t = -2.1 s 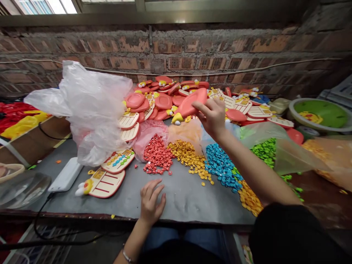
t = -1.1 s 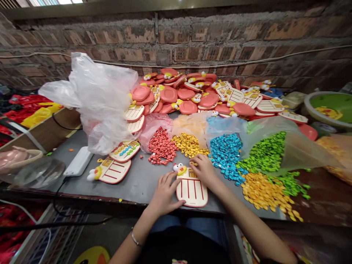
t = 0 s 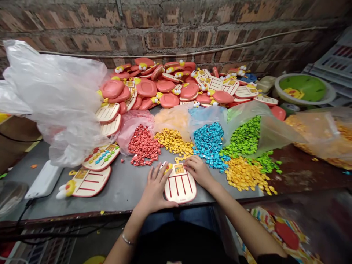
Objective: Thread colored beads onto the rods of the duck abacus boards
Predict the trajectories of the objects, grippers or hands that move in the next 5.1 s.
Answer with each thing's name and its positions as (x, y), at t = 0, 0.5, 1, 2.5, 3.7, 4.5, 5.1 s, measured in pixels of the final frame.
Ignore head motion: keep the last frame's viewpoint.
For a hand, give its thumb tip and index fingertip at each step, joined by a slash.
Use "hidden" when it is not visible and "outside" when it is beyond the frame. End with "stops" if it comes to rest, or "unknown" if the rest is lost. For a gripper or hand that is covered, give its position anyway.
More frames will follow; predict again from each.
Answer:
left hand: (177, 204)/(172, 169) (177, 203)/(170, 167) (175, 200)/(166, 165) (176, 197)/(168, 186) (176, 198)/(169, 176) (175, 196)/(168, 169) (175, 197)/(166, 167)
right hand: (185, 165)/(184, 168) (181, 175)/(175, 169) (166, 174)/(164, 171) (183, 162)/(181, 163) unknown

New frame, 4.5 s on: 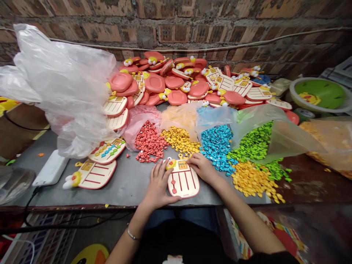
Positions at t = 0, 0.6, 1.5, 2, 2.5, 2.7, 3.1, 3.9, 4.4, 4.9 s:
left hand: (179, 196)/(174, 168) (179, 197)/(173, 166) (181, 199)/(175, 179) (180, 198)/(175, 179) (180, 199)/(176, 173) (180, 198)/(176, 176) (179, 197)/(176, 177) (178, 197)/(176, 176) stops
right hand: (189, 163)/(186, 166) (173, 175)/(167, 166) (185, 155)/(184, 157) (191, 169)/(191, 173) (179, 164)/(176, 163) (186, 154)/(184, 155) (192, 158)/(188, 159) (179, 182)/(176, 179) (189, 154)/(188, 156) (191, 169)/(190, 171)

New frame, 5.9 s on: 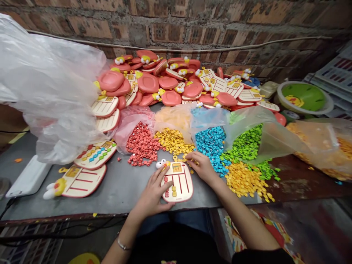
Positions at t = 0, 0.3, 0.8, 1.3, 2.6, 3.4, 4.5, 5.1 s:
left hand: (171, 201)/(173, 186) (171, 201)/(173, 185) (171, 201)/(171, 181) (172, 202)/(172, 182) (172, 202)/(173, 176) (179, 200)/(178, 175) (177, 198)/(177, 177) (177, 198)/(177, 177)
right hand: (187, 159)/(184, 161) (183, 169)/(183, 172) (177, 173)/(174, 173) (183, 154)/(180, 154) (186, 167)/(183, 167) (185, 165)/(183, 167) (197, 160)/(194, 160) (196, 161)/(194, 161)

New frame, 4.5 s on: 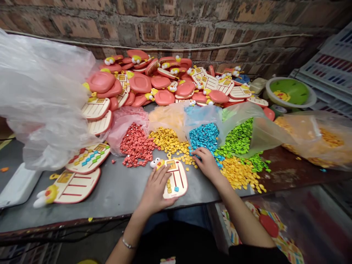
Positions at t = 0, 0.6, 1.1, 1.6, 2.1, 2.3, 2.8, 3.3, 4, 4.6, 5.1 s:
blue bead: hidden hidden hidden (173, 173) (176, 185) stops
right hand: (192, 158)/(189, 158) (190, 159)/(188, 159) (177, 163)/(176, 166) (174, 174)/(172, 168) (193, 154)/(190, 153) (190, 154)/(187, 154) (194, 156)/(189, 156) (179, 161)/(176, 162) (175, 170)/(171, 173) (189, 157)/(186, 157) (179, 162)/(177, 163)

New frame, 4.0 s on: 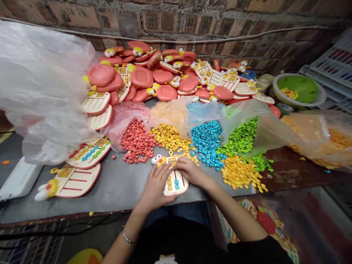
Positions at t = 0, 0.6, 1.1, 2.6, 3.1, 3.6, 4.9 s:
green bead: hidden hidden hidden hidden (208, 151) hidden (182, 169)
left hand: (175, 193)/(175, 169) (176, 194)/(177, 176) (177, 194)/(177, 176) (175, 193)/(176, 172) stops
right hand: (177, 167)/(172, 171) (191, 155)/(188, 155) (181, 160)/(179, 160) (229, 144)/(227, 140) (209, 153)/(206, 151) (189, 160)/(186, 162) (188, 161)/(185, 162)

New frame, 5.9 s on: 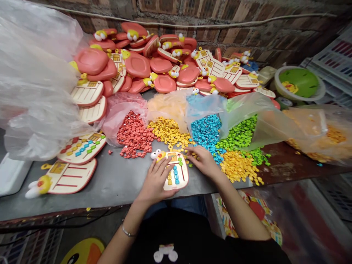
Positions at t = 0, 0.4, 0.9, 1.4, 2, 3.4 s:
right hand: (186, 157)/(181, 151) (183, 153)/(179, 153) (191, 165)/(187, 164) (180, 157)/(178, 160) (191, 160)/(188, 162) (178, 153)/(178, 157)

